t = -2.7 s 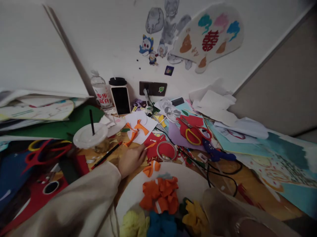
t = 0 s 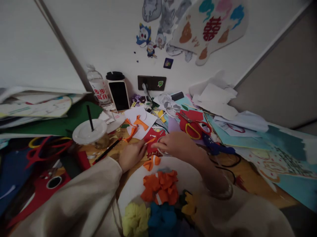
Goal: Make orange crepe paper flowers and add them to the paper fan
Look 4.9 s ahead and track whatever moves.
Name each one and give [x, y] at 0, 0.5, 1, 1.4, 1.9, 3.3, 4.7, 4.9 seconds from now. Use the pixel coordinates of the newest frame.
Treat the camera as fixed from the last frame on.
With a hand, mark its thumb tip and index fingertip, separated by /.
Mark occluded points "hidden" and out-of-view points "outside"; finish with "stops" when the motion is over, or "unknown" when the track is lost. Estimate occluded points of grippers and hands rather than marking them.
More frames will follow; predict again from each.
wooden stick with orange crepe paper tip: [148, 142] [146, 137] [151, 120] [148, 120] [151, 126] [139, 126] [151, 138] [153, 139]
orange crepe paper petal: [157, 160] [156, 149] [172, 138] [172, 132] [174, 127] [174, 128] [172, 135] [172, 137]
left hand: [147, 146]/[145, 148] [146, 140]/[144, 146] [172, 135]/[167, 136] [169, 136]/[165, 136] [167, 133]/[163, 134] [161, 132]/[162, 133] [166, 139]/[168, 142] [165, 140]/[168, 143]
right hand: [153, 148]/[162, 151] [158, 152]/[159, 151] [169, 144]/[173, 144] [171, 137]/[172, 137] [172, 135]/[169, 130] [170, 130]/[166, 129] [176, 137]/[171, 137] [176, 137]/[172, 138]

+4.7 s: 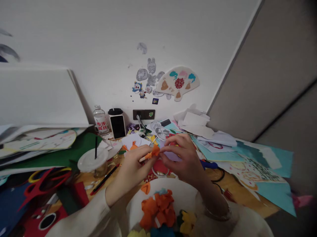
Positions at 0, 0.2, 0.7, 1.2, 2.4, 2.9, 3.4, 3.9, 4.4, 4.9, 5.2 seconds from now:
wooden stick with orange crepe paper tip: [147, 156] [149, 157] [143, 155] [133, 147] [131, 146] [139, 147] [145, 155] [127, 144] [135, 147] [145, 136] [152, 141]
orange crepe paper petal: [161, 153] [161, 154] [158, 149] [155, 144] [153, 142] [159, 149] [159, 147] [156, 149] [158, 148] [170, 139] [167, 148]
left hand: [157, 155]/[159, 158] [156, 157]/[158, 158] [158, 158]/[158, 161] [151, 148]/[150, 149] [149, 144]/[147, 146] [154, 149]/[152, 153] [149, 152]/[152, 150] [151, 147]/[152, 147] [154, 147]/[154, 146] [147, 142]/[150, 150] [152, 151]/[159, 143]
right hand: [163, 152]/[159, 153] [162, 153]/[160, 154] [162, 154]/[161, 156] [174, 141]/[173, 145] [172, 146]/[169, 148] [163, 149]/[156, 142] [159, 148]/[158, 147] [161, 148]/[158, 144] [165, 151]/[162, 152] [175, 142]/[173, 142] [173, 151]/[170, 152]

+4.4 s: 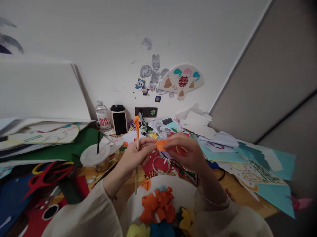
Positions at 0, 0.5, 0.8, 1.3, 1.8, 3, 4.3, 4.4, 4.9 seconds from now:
wooden stick with orange crepe paper tip: [138, 144] [148, 133] [156, 138] [165, 146] [168, 152] [162, 151] [169, 157] [168, 157] [166, 155]
orange crepe paper petal: [161, 145] [174, 137] [171, 145] [173, 154] [174, 156] [173, 150] [179, 155] [178, 155] [175, 155]
left hand: [157, 144]/[157, 143] [150, 139]/[153, 147] [156, 147]/[162, 140] [156, 157]/[170, 140] [161, 158]/[173, 146] [155, 157]/[164, 145] [163, 162]/[172, 153] stops
right hand: [168, 148]/[165, 150] [179, 140]/[177, 140] [177, 149]/[174, 150] [180, 158]/[176, 160] [182, 158]/[177, 160] [165, 161]/[170, 143] [170, 157]/[175, 152] [169, 158]/[176, 151] [166, 161]/[176, 156]

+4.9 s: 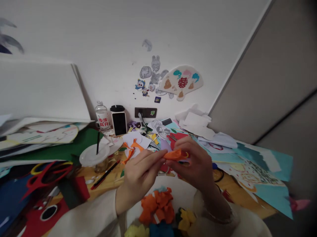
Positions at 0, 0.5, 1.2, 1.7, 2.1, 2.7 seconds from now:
wooden stick with orange crepe paper tip: [165, 156] [165, 156] [167, 162] [164, 174] [164, 174] [168, 164]
orange crepe paper petal: [174, 155] [176, 152] [178, 158] [174, 172] [174, 169] [181, 158]
left hand: [162, 160]/[170, 152] [163, 158]/[169, 157] [166, 159]/[169, 168] [167, 171]/[159, 186] [168, 169]/[159, 185] [168, 164]/[168, 181]
right hand: [165, 162]/[175, 157] [170, 156]/[175, 155] [171, 162]/[176, 162] [167, 171]/[173, 170] [163, 180]/[166, 173] [168, 170]/[166, 165]

